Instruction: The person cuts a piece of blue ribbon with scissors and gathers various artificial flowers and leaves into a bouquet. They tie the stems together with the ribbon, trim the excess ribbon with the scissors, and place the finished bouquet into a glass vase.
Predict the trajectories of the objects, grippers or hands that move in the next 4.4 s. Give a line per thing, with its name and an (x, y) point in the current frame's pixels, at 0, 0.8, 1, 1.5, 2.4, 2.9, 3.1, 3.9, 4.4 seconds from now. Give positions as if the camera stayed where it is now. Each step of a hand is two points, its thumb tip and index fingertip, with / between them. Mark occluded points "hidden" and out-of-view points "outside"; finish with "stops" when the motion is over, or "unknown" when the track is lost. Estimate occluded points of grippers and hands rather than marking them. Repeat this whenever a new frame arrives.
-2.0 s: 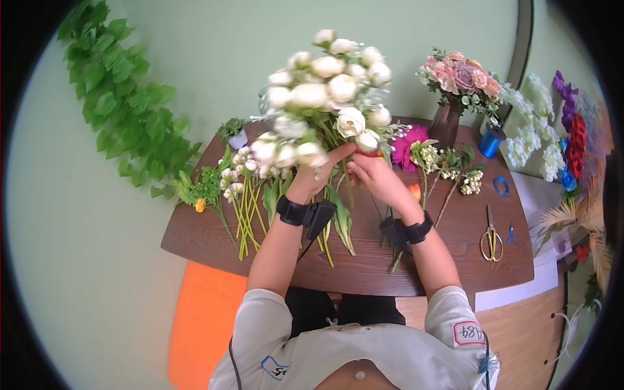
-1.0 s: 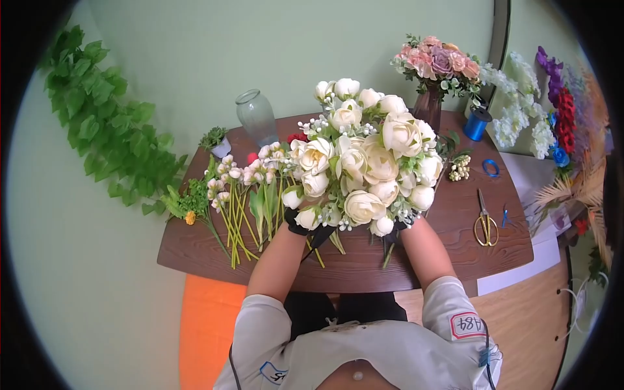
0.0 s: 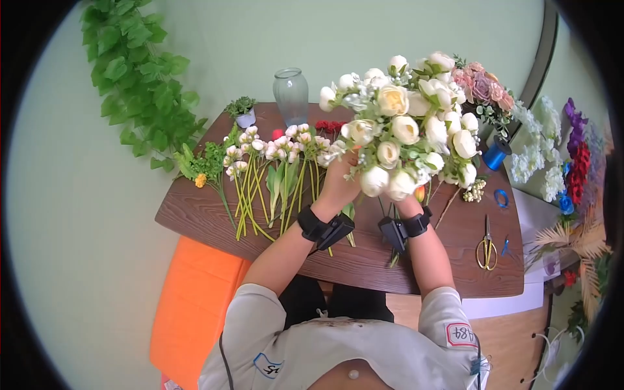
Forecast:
white bud rose bunch with baby's breath: (375, 136) (375, 134) (368, 134) (359, 136) (358, 133) (321, 158) (331, 154) (334, 114) (342, 142)
large cream peony bunch: (434, 117) (435, 108) (437, 108) (433, 104) (434, 110) (394, 135) (408, 141) (396, 123) (354, 95)
white rose bunch with dark leaves: (409, 88) (426, 89) (425, 89) (422, 89) (426, 91) (414, 117) (406, 107) (430, 152) (411, 130)
left hand: (376, 171)/(373, 160) (376, 167)/(366, 150) (369, 169)/(363, 157) (362, 172)/(360, 158) (363, 171)/(368, 158) (356, 184)/(360, 175) (362, 182)/(365, 171) (379, 173)/(372, 153) (360, 158)/(360, 138)
right hand: (361, 172)/(359, 155) (363, 173)/(359, 159) (363, 171)/(359, 159) (359, 171)/(361, 170) (362, 166)/(359, 164) (362, 179)/(363, 175) (362, 179)/(363, 170) (369, 168)/(373, 153) (359, 165)/(360, 168)

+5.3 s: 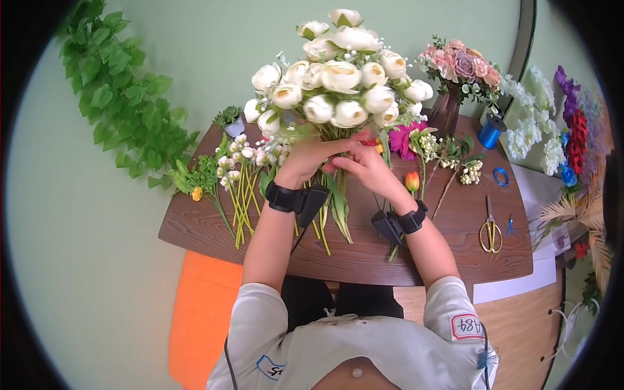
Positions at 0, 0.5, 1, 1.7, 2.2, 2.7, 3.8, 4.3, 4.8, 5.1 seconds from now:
white bud rose bunch with baby's breath: (297, 102) (292, 108) (365, 177) (256, 120) (287, 117) (296, 122) (289, 115) (256, 108) (278, 138) (263, 125)
large cream peony bunch: (341, 73) (334, 68) (365, 59) (367, 58) (354, 73) (357, 69) (377, 77) (365, 60) (339, 75) (349, 82)
white rose bunch with dark leaves: (390, 88) (393, 81) (416, 71) (423, 75) (402, 130) (405, 116) (415, 115) (423, 87) (402, 101) (401, 89)
left hand: (350, 144)/(353, 135) (353, 134)/(357, 136) (328, 161)/(340, 144) (316, 126)/(331, 121) (337, 149)/(334, 131) (340, 154)/(340, 139) (324, 146)/(328, 142) (305, 135)/(312, 133) (330, 142)/(318, 142) (334, 145)/(329, 129)
right hand: (336, 159)/(334, 160) (343, 153)/(344, 155) (355, 143)/(352, 136) (360, 132)/(350, 134) (350, 168)/(341, 148) (340, 169)/(337, 163) (339, 155)/(346, 162) (349, 140)/(343, 145) (346, 148)/(343, 156) (343, 158)/(338, 166)

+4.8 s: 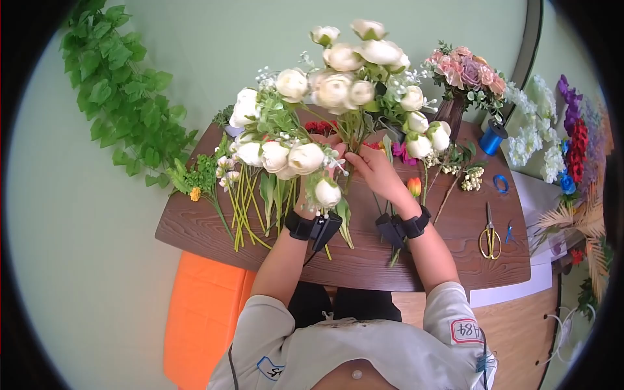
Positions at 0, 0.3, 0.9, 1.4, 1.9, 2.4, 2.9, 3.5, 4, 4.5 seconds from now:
white bud rose bunch with baby's breath: (283, 141) (267, 127) (260, 147) (268, 157) (255, 145) (256, 143) (267, 147) (269, 151) (266, 158) (282, 163)
large cream peony bunch: (346, 78) (357, 86) (332, 77) (307, 78) (350, 74) (346, 70) (323, 69) (326, 74) (304, 74) (339, 76)
white rose bunch with dark leaves: (409, 107) (410, 95) (400, 85) (391, 95) (441, 71) (456, 68) (398, 118) (394, 106) (423, 80) (414, 74)
left hand: (336, 147)/(323, 146) (340, 150)/(335, 134) (337, 146)/(333, 129) (344, 149)/(341, 137) (340, 156)/(345, 137) (341, 151)/(336, 133) (343, 141)/(334, 128) (348, 148)/(341, 144) (342, 144)/(341, 123) (354, 151)/(353, 138)
right hand: (351, 153)/(348, 160) (348, 163)/(343, 171) (348, 154)/(346, 158) (350, 155)/(352, 155) (393, 124)/(388, 117) (411, 118)/(403, 109) (359, 148)/(357, 135) (356, 148)/(352, 148) (381, 128)/(371, 126) (370, 138)/(362, 136)

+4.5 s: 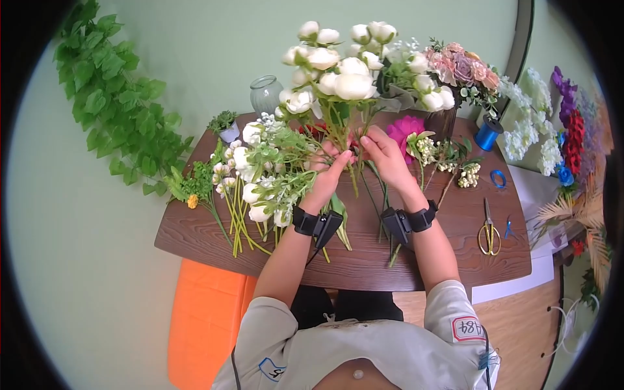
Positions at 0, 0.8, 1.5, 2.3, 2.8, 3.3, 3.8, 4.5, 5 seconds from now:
white bud rose bunch with baby's breath: (276, 168) (279, 175) (290, 178) (282, 161) (302, 146) (314, 129) (324, 125) (297, 128) (277, 157)
large cream peony bunch: (330, 78) (332, 91) (356, 95) (379, 81) (366, 91) (368, 110) (376, 105) (354, 119) (367, 109)
white rose bunch with dark leaves: (405, 73) (399, 94) (411, 98) (423, 84) (415, 102) (412, 119) (419, 110) (401, 138) (415, 114)
left hand: (347, 153)/(346, 140) (347, 155)/(348, 148) (348, 158)/(349, 161) (344, 156)/(349, 150) (354, 159)/(342, 136) (350, 165)/(353, 152) (353, 162)/(351, 140) (334, 167)/(331, 144) (303, 161)/(307, 148)
right hand: (363, 139)/(355, 138) (354, 148)/(355, 153) (350, 155)/(359, 151) (361, 141)/(356, 135) (351, 153)/(355, 148) (347, 172)/(347, 169) (349, 179)/(346, 162) (338, 177)/(340, 170) (343, 161)/(347, 162)

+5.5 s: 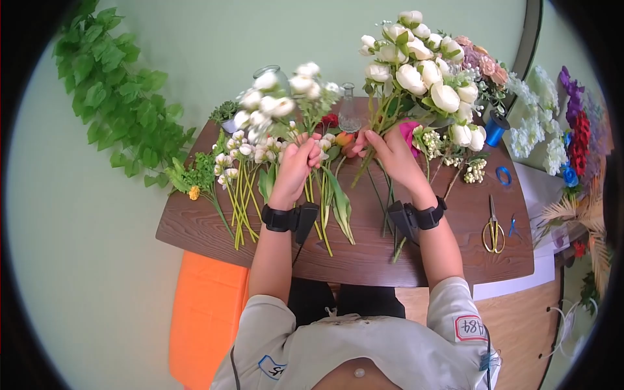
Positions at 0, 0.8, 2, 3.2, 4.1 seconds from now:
white bud rose bunch with baby's breath: (285, 105) (317, 149) stops
large cream peony bunch: (411, 78) (392, 71) (324, 50) (367, 45) (351, 62)
white rose bunch with dark leaves: (450, 96) (445, 83) (464, 73) (460, 82) (451, 85)
left hand: (311, 140)/(320, 140) (349, 160)/(345, 156) (344, 127)/(342, 124) (360, 130)/(358, 107) (365, 134)/(364, 124)
right hand: (368, 131)/(365, 139) (366, 137)/(363, 132) (419, 111)/(418, 99) (388, 120)/(396, 111) (380, 127)/(394, 124)

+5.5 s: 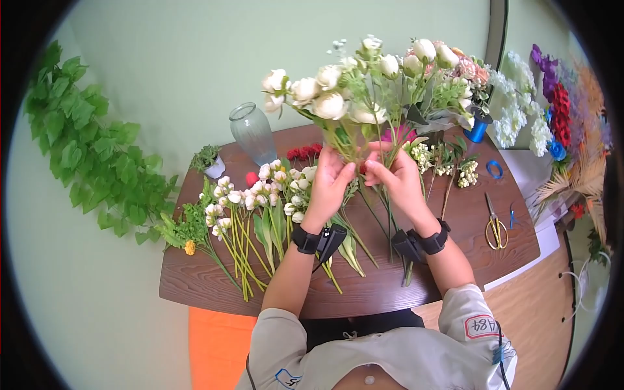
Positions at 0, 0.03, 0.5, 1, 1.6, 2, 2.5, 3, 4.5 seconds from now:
large cream peony bunch: (322, 102) (316, 102) (319, 115) (337, 117) (350, 112) (344, 124) (351, 118) (346, 111) (361, 93)
white rose bunch with dark leaves: (414, 86) (414, 82) (425, 135) (413, 142) (421, 110) (423, 120) (418, 92) (411, 92) (418, 82)
left hand: (351, 164)/(343, 141) (348, 163)/(340, 140) (354, 166)/(348, 144) (364, 172)/(357, 152) (352, 168)/(359, 160) (350, 173)/(352, 167) (356, 176)/(355, 160) (352, 174)/(353, 154) (369, 177)/(374, 169)
right hand: (371, 161)/(372, 146) (373, 159)/(374, 144) (384, 162)/(381, 142) (389, 176)/(382, 158) (375, 158)/(371, 150) (370, 164)/(365, 163) (376, 160)/(374, 152) (367, 167)/(365, 151) (371, 166)/(376, 138)

